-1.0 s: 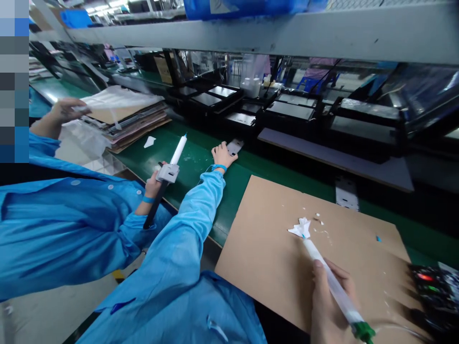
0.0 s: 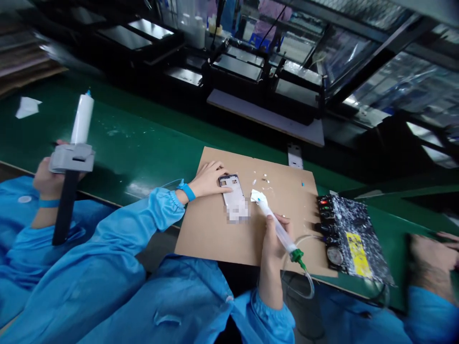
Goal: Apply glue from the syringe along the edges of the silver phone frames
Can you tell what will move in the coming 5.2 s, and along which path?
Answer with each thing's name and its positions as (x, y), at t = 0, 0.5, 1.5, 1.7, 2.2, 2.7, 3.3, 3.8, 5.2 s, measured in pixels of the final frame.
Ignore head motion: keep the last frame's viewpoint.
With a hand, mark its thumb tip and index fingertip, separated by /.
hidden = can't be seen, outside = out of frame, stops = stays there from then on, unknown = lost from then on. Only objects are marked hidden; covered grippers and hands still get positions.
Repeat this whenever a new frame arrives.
glue syringe with green cap: (278, 229) (269, 231) (258, 225) stops
silver phone frame: (234, 198) (229, 216) stops
left hand: (232, 190)/(230, 175) (236, 200)/(235, 191) (237, 202)/(230, 192) stops
right hand: (271, 214)/(273, 218) (257, 216)/(264, 216) (244, 216)/(252, 211) (244, 215)/(252, 210) (244, 215)/(252, 210) (244, 215)/(252, 210) stops

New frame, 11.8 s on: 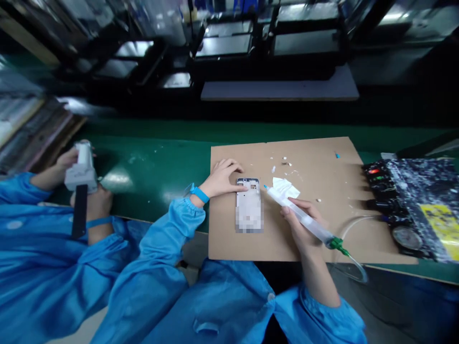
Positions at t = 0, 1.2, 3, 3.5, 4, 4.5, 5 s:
glue syringe with green cap: (303, 217) (332, 227) hidden hidden hidden (358, 227) (359, 228)
silver phone frame: (248, 204) (235, 121) stops
white paper wipe: (285, 188) (285, 188) (286, 174) (273, 164) (264, 160) (261, 159) (260, 159)
left hand: (248, 190)/(243, 174) (270, 187)/(268, 186) (280, 173)/(283, 174) (260, 156)/(264, 154) (253, 158)/(260, 152) (251, 153)/(252, 151) (235, 147)/(239, 146)
right hand: (283, 206)/(288, 202) (316, 208)/(317, 211) unknown

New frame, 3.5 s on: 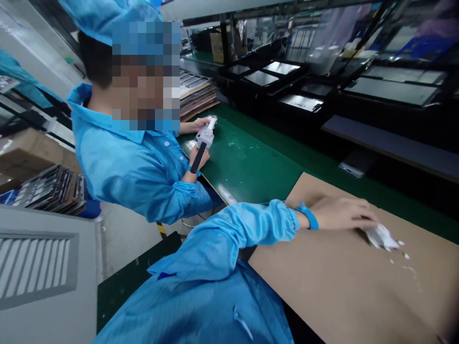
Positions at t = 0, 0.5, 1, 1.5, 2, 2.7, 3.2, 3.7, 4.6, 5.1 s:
white paper wipe: (380, 237) (362, 223) (361, 219) (360, 219) (376, 236) (391, 270) stops
left hand: (370, 217)/(376, 219) (351, 212)/(364, 212) (359, 207)/(358, 205) (334, 187)/(339, 189) (372, 261)/(390, 221) (358, 240)/(366, 240) (355, 235)/(372, 232) (354, 238)/(368, 241) (352, 237)/(364, 240) (313, 169)/(313, 160)

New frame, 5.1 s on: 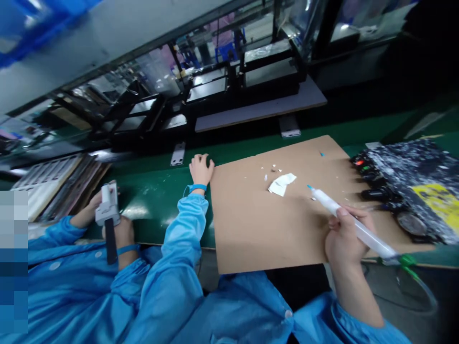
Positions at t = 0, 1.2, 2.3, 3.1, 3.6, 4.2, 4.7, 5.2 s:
glue syringe with green cap: (353, 225) (344, 220) (315, 216) (297, 221) (298, 221) (298, 221) (300, 220) (302, 218)
silver phone frame: (178, 153) (247, 192) (225, 223) stops
left hand: (211, 162)/(208, 156) (244, 191)/(236, 177) (260, 214)/(253, 202) stops
right hand: (338, 208)/(340, 210) (329, 206)/(332, 208) (295, 205)/(305, 206) (280, 212)/(290, 215) (281, 211)/(291, 215) (280, 212)/(291, 214) (283, 211)/(293, 215) (285, 211)/(294, 215)

